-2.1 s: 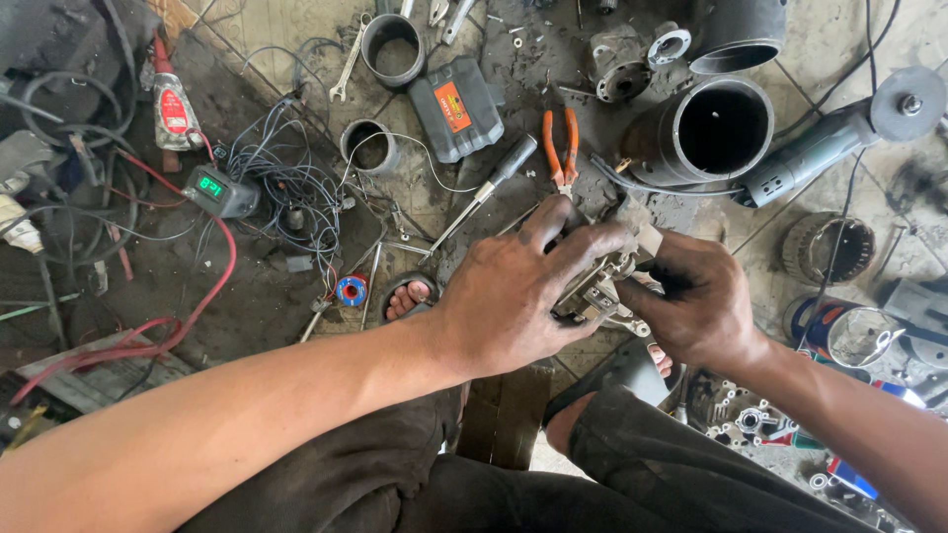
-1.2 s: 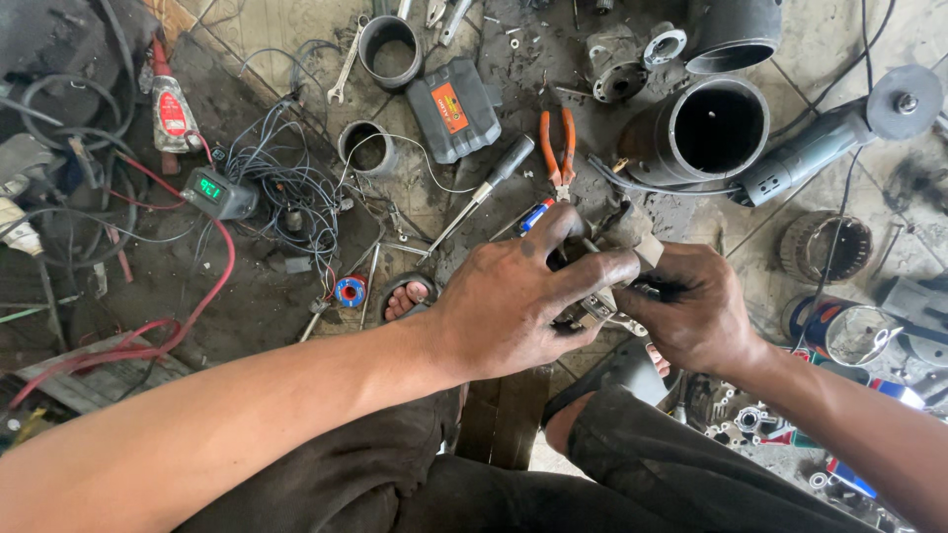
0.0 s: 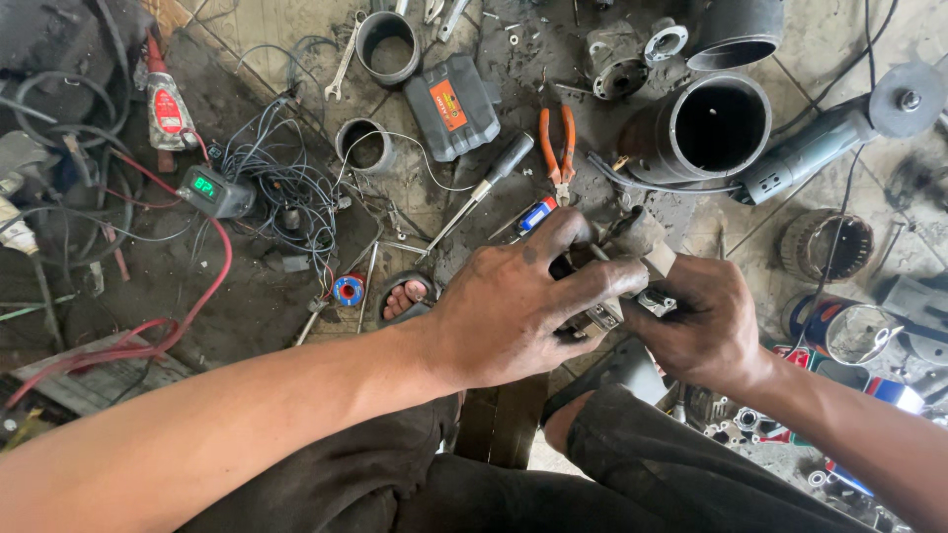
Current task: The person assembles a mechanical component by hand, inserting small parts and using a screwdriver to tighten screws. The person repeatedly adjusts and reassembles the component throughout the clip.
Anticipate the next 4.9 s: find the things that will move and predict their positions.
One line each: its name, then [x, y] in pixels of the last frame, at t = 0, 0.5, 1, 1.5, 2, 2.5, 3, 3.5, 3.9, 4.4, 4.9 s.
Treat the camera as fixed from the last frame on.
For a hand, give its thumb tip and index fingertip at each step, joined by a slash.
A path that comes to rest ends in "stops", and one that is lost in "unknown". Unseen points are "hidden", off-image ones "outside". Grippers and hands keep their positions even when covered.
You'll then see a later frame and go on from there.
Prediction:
left hand: [599, 345]/[647, 271] [601, 345]/[648, 271] [603, 355]/[646, 268] [601, 353]/[639, 266] [600, 354]/[639, 269] [598, 359]/[640, 270] [598, 357]/[640, 276] [601, 360]/[653, 295] stops
right hand: [620, 306]/[629, 290] [621, 307]/[637, 304] [623, 316]/[628, 302] [623, 318]/[627, 313] [628, 319]/[636, 325] [625, 315]/[641, 335] [625, 323]/[628, 312] [625, 327]/[635, 330] [627, 317]/[623, 312] [631, 322]/[625, 315] [626, 317]/[618, 313]

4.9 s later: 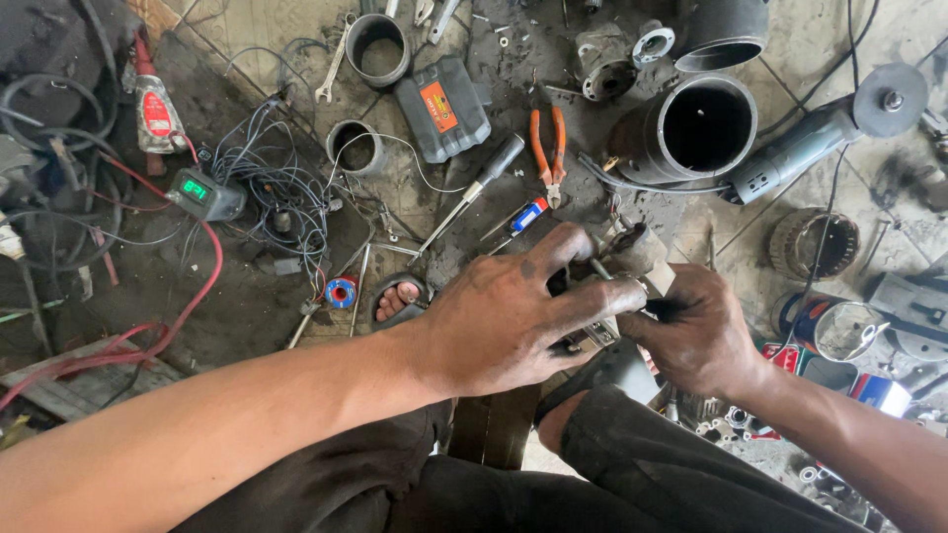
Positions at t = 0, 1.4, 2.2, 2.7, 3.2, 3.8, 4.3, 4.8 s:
round metal alternator rectifier assembly: [607, 284] [602, 284] [599, 286] [597, 281] [540, 232] [505, 291] [496, 284] [465, 284]
left hand: [598, 356]/[645, 292] [591, 360]/[636, 283] [590, 359]/[637, 291] [591, 351]/[624, 275] [563, 260]/[529, 195] [467, 264]/[473, 233] [461, 244]/[489, 238] [445, 259]/[437, 255]
right hand: [619, 314]/[612, 310] [621, 324]/[614, 306] [606, 330]/[615, 323] [618, 327]/[621, 308] [602, 290]/[603, 276] [562, 299]/[584, 231] [540, 304]/[558, 257] [578, 299]/[595, 244]

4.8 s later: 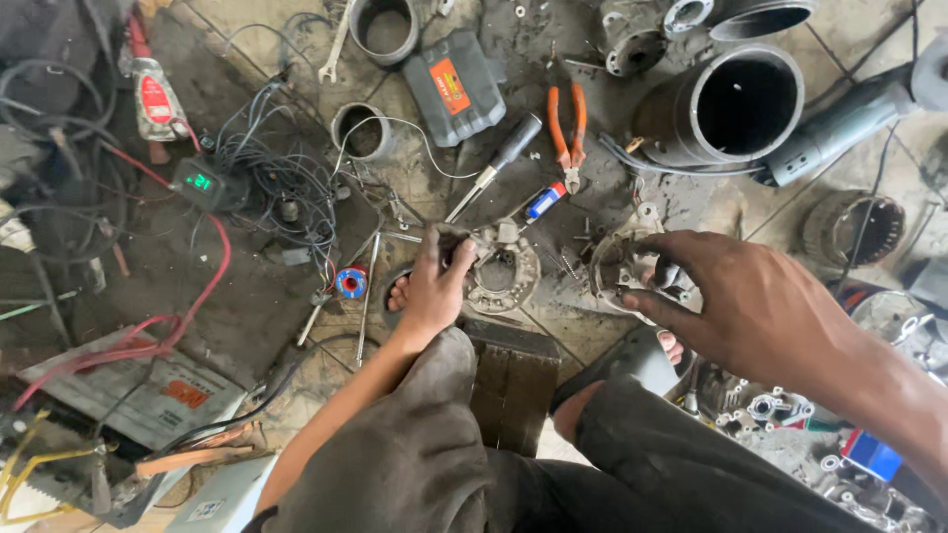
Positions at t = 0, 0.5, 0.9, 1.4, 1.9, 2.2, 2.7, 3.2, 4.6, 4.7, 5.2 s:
round metal alternator rectifier assembly: [495, 268] [496, 227] [498, 225] [510, 237] [502, 246] [509, 254] [514, 256] [507, 255] [503, 262] [507, 266] [510, 259]
black-handled soldering iron: [764, 289] [764, 289] [742, 281] [740, 301] [672, 283] [668, 276] [679, 270] [664, 282] [657, 276] [658, 276] [670, 278]
left hand: [474, 243]/[465, 236] [502, 251]/[490, 197] [501, 253]/[500, 194] [502, 268]/[509, 219] [504, 272]/[508, 225] [509, 276]/[515, 229] [511, 280]/[517, 236] [509, 281]/[519, 235] [497, 281]/[517, 252] [497, 286]/[517, 261] [508, 296]/[522, 245]
right hand: [618, 306]/[641, 239] [775, 286]/[806, 290] [731, 290]/[752, 297] [746, 322]/[757, 298] [680, 322]/[698, 285] [678, 322]/[682, 284] [678, 320]/[684, 283] [663, 329]/[662, 293] [673, 338]/[648, 303] [677, 335]/[648, 303] [668, 335]/[655, 308]

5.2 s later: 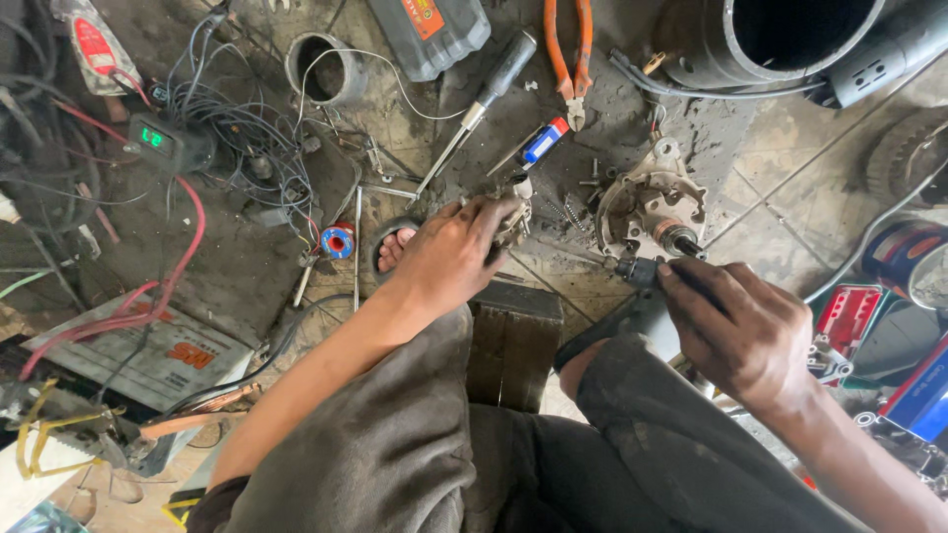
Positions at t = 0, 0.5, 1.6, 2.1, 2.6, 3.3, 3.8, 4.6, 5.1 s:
round metal alternator rectifier assembly: [501, 213] [508, 225] [501, 225] [502, 228] [505, 227] [514, 231] [512, 227] [511, 216] [507, 217]
black-handled soldering iron: [640, 271] [639, 268] [632, 279] [632, 282] [634, 287] [650, 292] [643, 277] [649, 282] [641, 277]
left hand: [501, 254]/[512, 197] [497, 255]/[521, 223] [501, 268]/[517, 221] [499, 271]/[516, 222] [504, 266]/[521, 224] [512, 275]/[529, 227] [508, 267]/[529, 223] [514, 260]/[530, 218] [504, 257]/[527, 211]
right hand: [677, 301]/[661, 272] [696, 303]/[662, 268] [667, 305]/[660, 282] [659, 303]/[654, 284] [664, 313]/[660, 288] [665, 319]/[658, 299] [691, 299]/[666, 282] [674, 306]/[676, 273] [679, 306]/[662, 288]

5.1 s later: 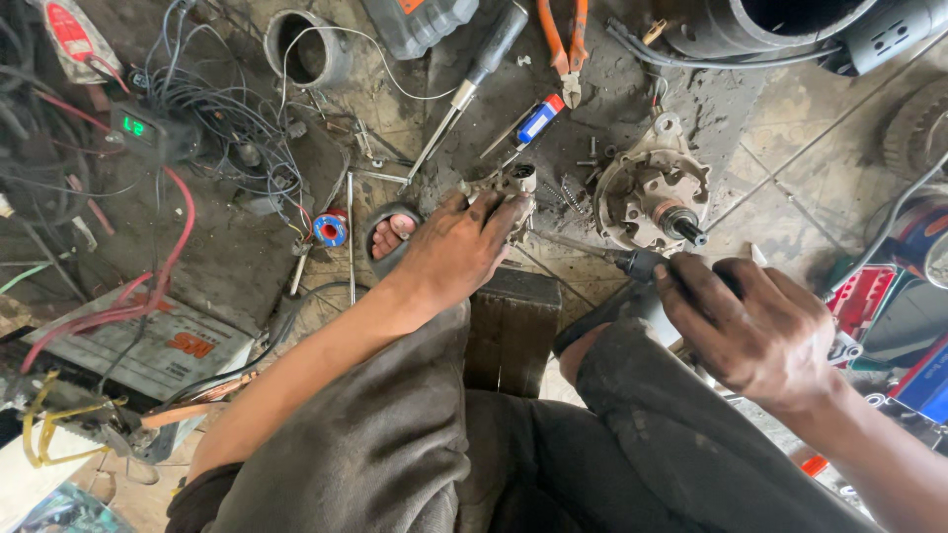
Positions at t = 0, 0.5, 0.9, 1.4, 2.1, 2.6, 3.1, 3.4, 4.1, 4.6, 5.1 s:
right hand: [681, 294]/[663, 275] [678, 280]/[668, 263] [667, 286]/[663, 259] [677, 284]/[662, 264] [680, 278]/[677, 265] [681, 274]/[678, 273] [682, 281]/[677, 275] [683, 280]/[678, 277] [701, 276]/[686, 276] [684, 283]/[688, 293] [673, 273]/[685, 279]

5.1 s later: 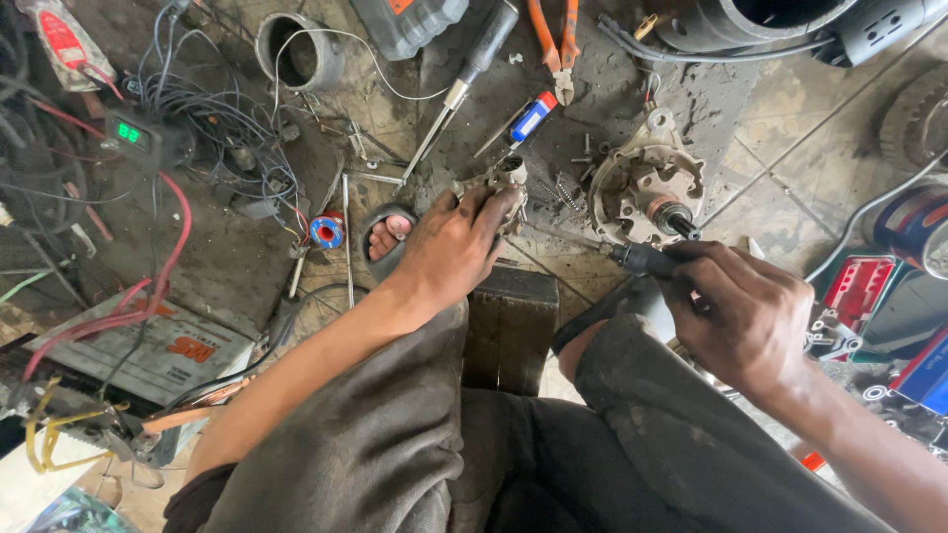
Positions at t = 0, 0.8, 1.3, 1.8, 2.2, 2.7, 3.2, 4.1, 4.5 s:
round metal alternator rectifier assembly: [493, 197] [492, 198] [492, 195] [493, 197] [512, 219] [522, 241] [530, 241] [409, 212] [441, 215]
black-handled soldering iron: [634, 258] [632, 255] [632, 256] [632, 256] [743, 233] [884, 197] [851, 199] [737, 196] hidden
left hand: [494, 238]/[509, 187] [492, 238]/[509, 189] [497, 243]/[513, 188] [493, 245]/[508, 190] [506, 251]/[510, 207] [515, 273]/[526, 225] [512, 283]/[535, 238] [360, 189]/[372, 177] [398, 192]/[415, 188]
right hand: [666, 270]/[679, 276] [671, 274]/[676, 281] [683, 282]/[685, 295] [678, 273]/[682, 290] [779, 256]/[795, 263] [869, 237]/[868, 226] [835, 240]/[864, 223] [824, 216]/[868, 188] [613, 190]/[627, 154]

